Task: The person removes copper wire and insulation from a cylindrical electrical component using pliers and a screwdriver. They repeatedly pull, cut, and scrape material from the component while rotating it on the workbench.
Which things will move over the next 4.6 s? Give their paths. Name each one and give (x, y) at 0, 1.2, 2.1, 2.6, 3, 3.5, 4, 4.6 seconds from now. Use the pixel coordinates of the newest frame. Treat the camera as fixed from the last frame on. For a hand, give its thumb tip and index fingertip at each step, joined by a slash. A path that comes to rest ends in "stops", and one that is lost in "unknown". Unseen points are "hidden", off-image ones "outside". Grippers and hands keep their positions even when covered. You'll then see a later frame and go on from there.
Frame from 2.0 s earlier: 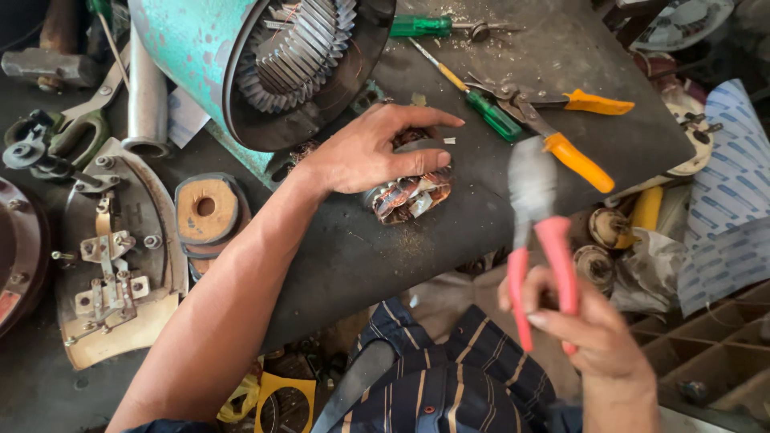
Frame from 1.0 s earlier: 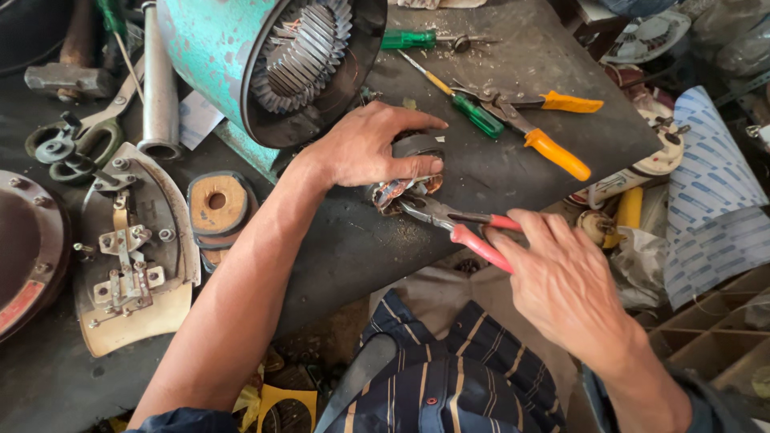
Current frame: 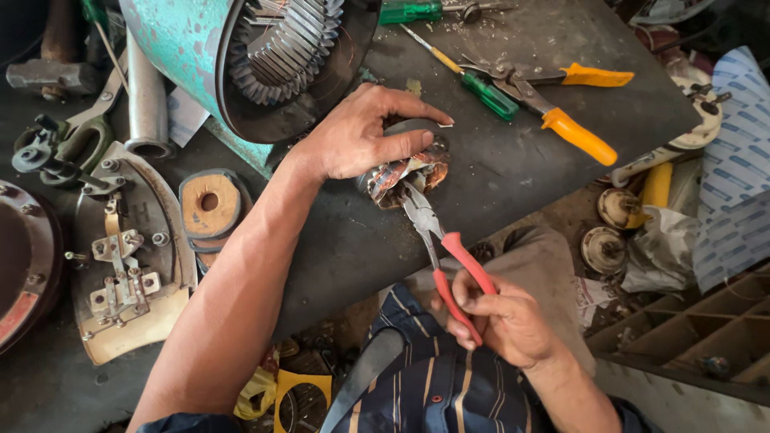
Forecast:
red-handled pliers: (443, 250) (448, 236) (436, 234) (453, 250) (451, 241) (438, 253) (447, 239) (440, 233)
left hand: (430, 146)/(444, 124) (438, 152)/(457, 112) (409, 122)/(435, 81) (432, 150)/(451, 100) (440, 147)/(450, 91) (427, 138)/(443, 66) (424, 133)/(440, 75) (430, 137)/(444, 69)
right hand: (470, 300)/(461, 297) (472, 300)/(450, 280) (472, 300)/(436, 261) (487, 314)/(468, 253) (485, 301)/(472, 251) (464, 318)/(456, 290) (480, 308)/(459, 273) (473, 291)/(451, 251)

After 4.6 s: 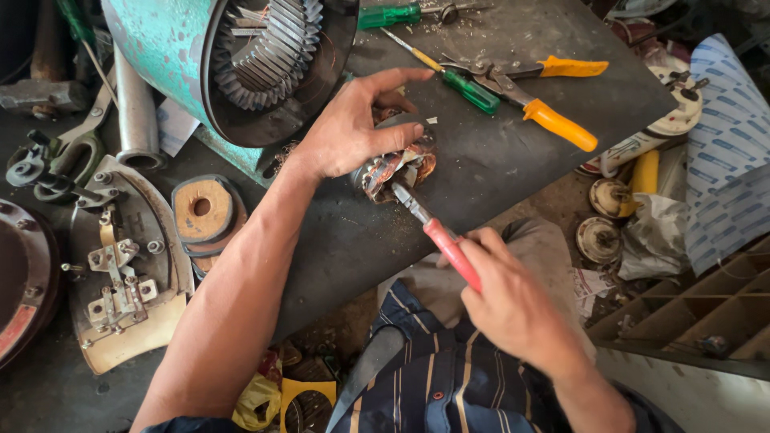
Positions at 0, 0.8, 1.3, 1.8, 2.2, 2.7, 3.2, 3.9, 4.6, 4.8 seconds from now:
red-handled pliers: (433, 230) (434, 221) (435, 211) (428, 229) (416, 233) (441, 264) (424, 270) (417, 245) (437, 282) (450, 282)
left hand: (417, 136)/(427, 69) (405, 130)/(418, 63) (414, 140)/(427, 66) (410, 142)/(423, 60) (407, 132)/(417, 54) (413, 145)/(432, 76) (409, 154)/(430, 88) (403, 151)/(423, 79) (402, 139)/(416, 80) (407, 141)/(418, 83)
right hand: (470, 285)/(445, 247) (472, 283)/(449, 222) (483, 254)/(466, 232) (455, 272)/(451, 258) (437, 285)/(439, 269) (506, 322)/(454, 303) (475, 326)/(456, 314) (450, 315)/(440, 300) (506, 350)/(446, 305) (498, 353)/(456, 292)

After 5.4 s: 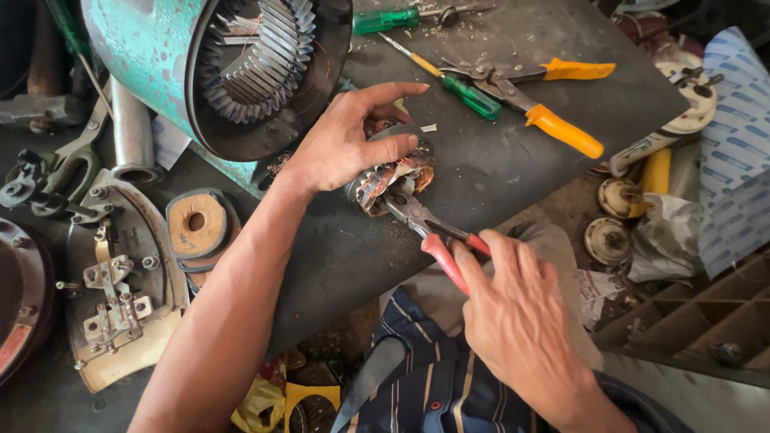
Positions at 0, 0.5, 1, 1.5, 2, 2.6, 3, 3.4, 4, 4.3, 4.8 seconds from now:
small copper-wound motor stator: (391, 172) (383, 161) (381, 165) (388, 163) (390, 163) (392, 171) (392, 174) (393, 178) (392, 181) (391, 183) (391, 191)
red-handled pliers: (442, 238) (424, 232) (442, 233) (400, 202) (447, 237) (489, 128) (474, 123) stops
left hand: (408, 149)/(418, 87) (397, 126)/(406, 69) (395, 128)/(408, 72) (397, 136)/(409, 75) (402, 118)/(412, 80) (408, 113)/(409, 87) (408, 113)/(412, 88) (405, 114)/(411, 93) (399, 113)/(410, 96) (391, 115)/(404, 100) (389, 129)/(404, 110)
right hand: (474, 297)/(453, 239) (455, 284)/(422, 250) (474, 293)/(459, 232) (430, 242)/(428, 216) (485, 277)/(458, 252) (513, 159)/(509, 137) (412, 192)/(421, 171) (476, 177)/(480, 168) (444, 227)/(442, 217) (468, 198)/(461, 180) (419, 224)/(443, 190)

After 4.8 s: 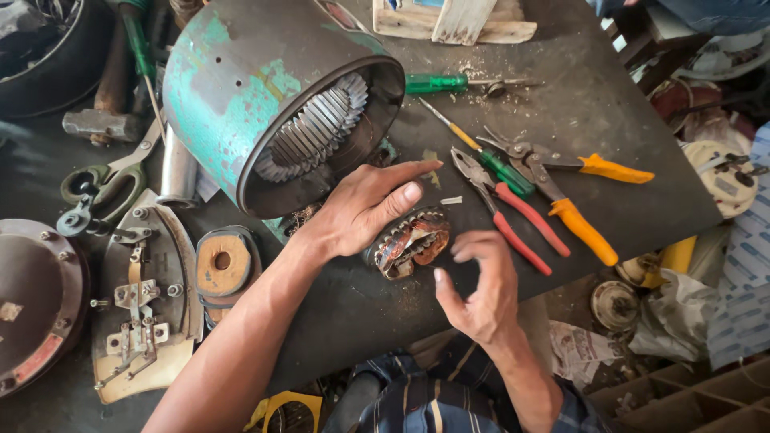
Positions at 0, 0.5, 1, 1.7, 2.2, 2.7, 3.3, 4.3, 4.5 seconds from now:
small copper-wound motor stator: (408, 242) (413, 246) (436, 251) (428, 252) (413, 254) (429, 262) (401, 240) (389, 251) (380, 268)
tangled bundle of copper wire: (304, 218) (304, 218) (304, 218) (375, 202) (439, 169) (433, 141) stops
left hand: (417, 189)/(436, 162) (403, 178)/(434, 145) (423, 166)/(423, 152) (370, 196)/(405, 158) (468, 122)/(482, 76) (442, 272)/(463, 194) (415, 226)/(444, 164) (422, 233)/(437, 183) (416, 238)/(444, 190)
right hand: (429, 271)/(458, 245) (386, 280)/(425, 215) (413, 290)/(469, 222) (403, 290)/(457, 223) (388, 298)/(435, 228) (393, 300)/(448, 234) (403, 285)/(446, 214) (421, 268)/(437, 218) (423, 268)/(431, 226)

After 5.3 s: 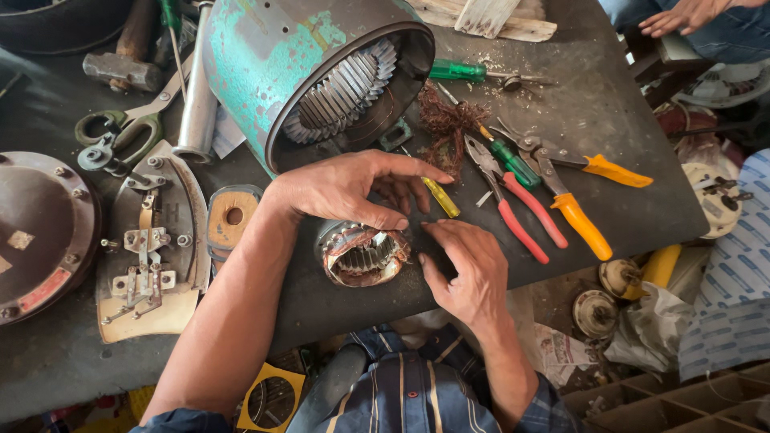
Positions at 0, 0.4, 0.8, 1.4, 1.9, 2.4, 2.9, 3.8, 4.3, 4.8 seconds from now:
small copper-wound motor stator: (362, 250) (362, 250) (350, 245) (412, 213) (408, 215) (405, 217) (400, 227) (404, 252) (403, 243) (407, 242)
green screwdriver with yellow-sleeved shaft: (493, 142) (493, 142) (493, 142) (493, 142) (493, 142) (495, 144) (500, 153) (520, 341) (490, 330) (504, 330)
left hand: (406, 227)/(453, 182) (410, 213)/(446, 169) (413, 169)/(437, 159) (431, 184)/(444, 169) (421, 185)/(435, 166) (427, 191)/(442, 158) (432, 189)/(449, 157) (433, 274)/(472, 212) (439, 245)/(466, 194) (446, 241)/(456, 198)
right hand: (425, 254)/(429, 225) (412, 266)/(427, 224) (340, 281)/(353, 222) (443, 250)/(464, 183) (515, 179)/(516, 154) (516, 187)/(518, 159) (514, 188)/(523, 160) (541, 366)/(535, 339) (498, 355)/(499, 327) (512, 354)/(512, 324)

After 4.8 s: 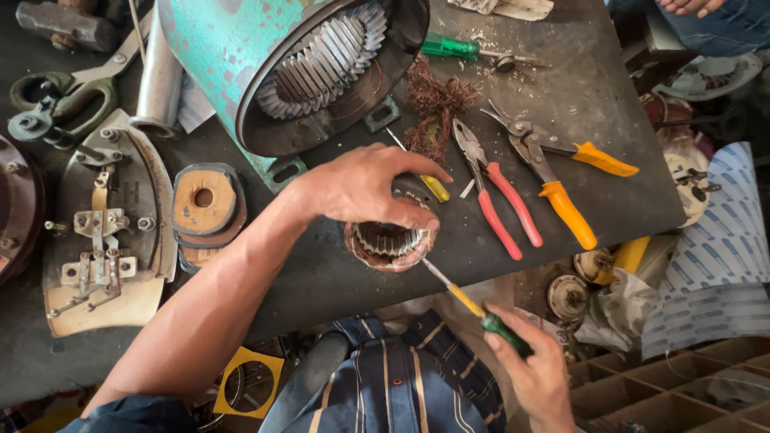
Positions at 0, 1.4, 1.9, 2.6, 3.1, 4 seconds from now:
small copper-wound motor stator: (391, 227) (400, 234) (409, 239) (406, 200) stops
green screwdriver with yellow-sleeved shaft: (485, 316) (484, 321) (480, 341) (487, 314) (500, 291) (526, 269)
left hand: (431, 227)/(442, 182) (449, 237)/(445, 184) (450, 249)/(460, 198) (444, 180)/(452, 153) (442, 170)/(449, 148) (433, 155)/(445, 141)
right hand: (490, 338)/(492, 308) (486, 341)/(486, 309) (485, 357)/(485, 326) (488, 328)/(487, 301) (502, 305)/(506, 283) (537, 285)/(534, 258)

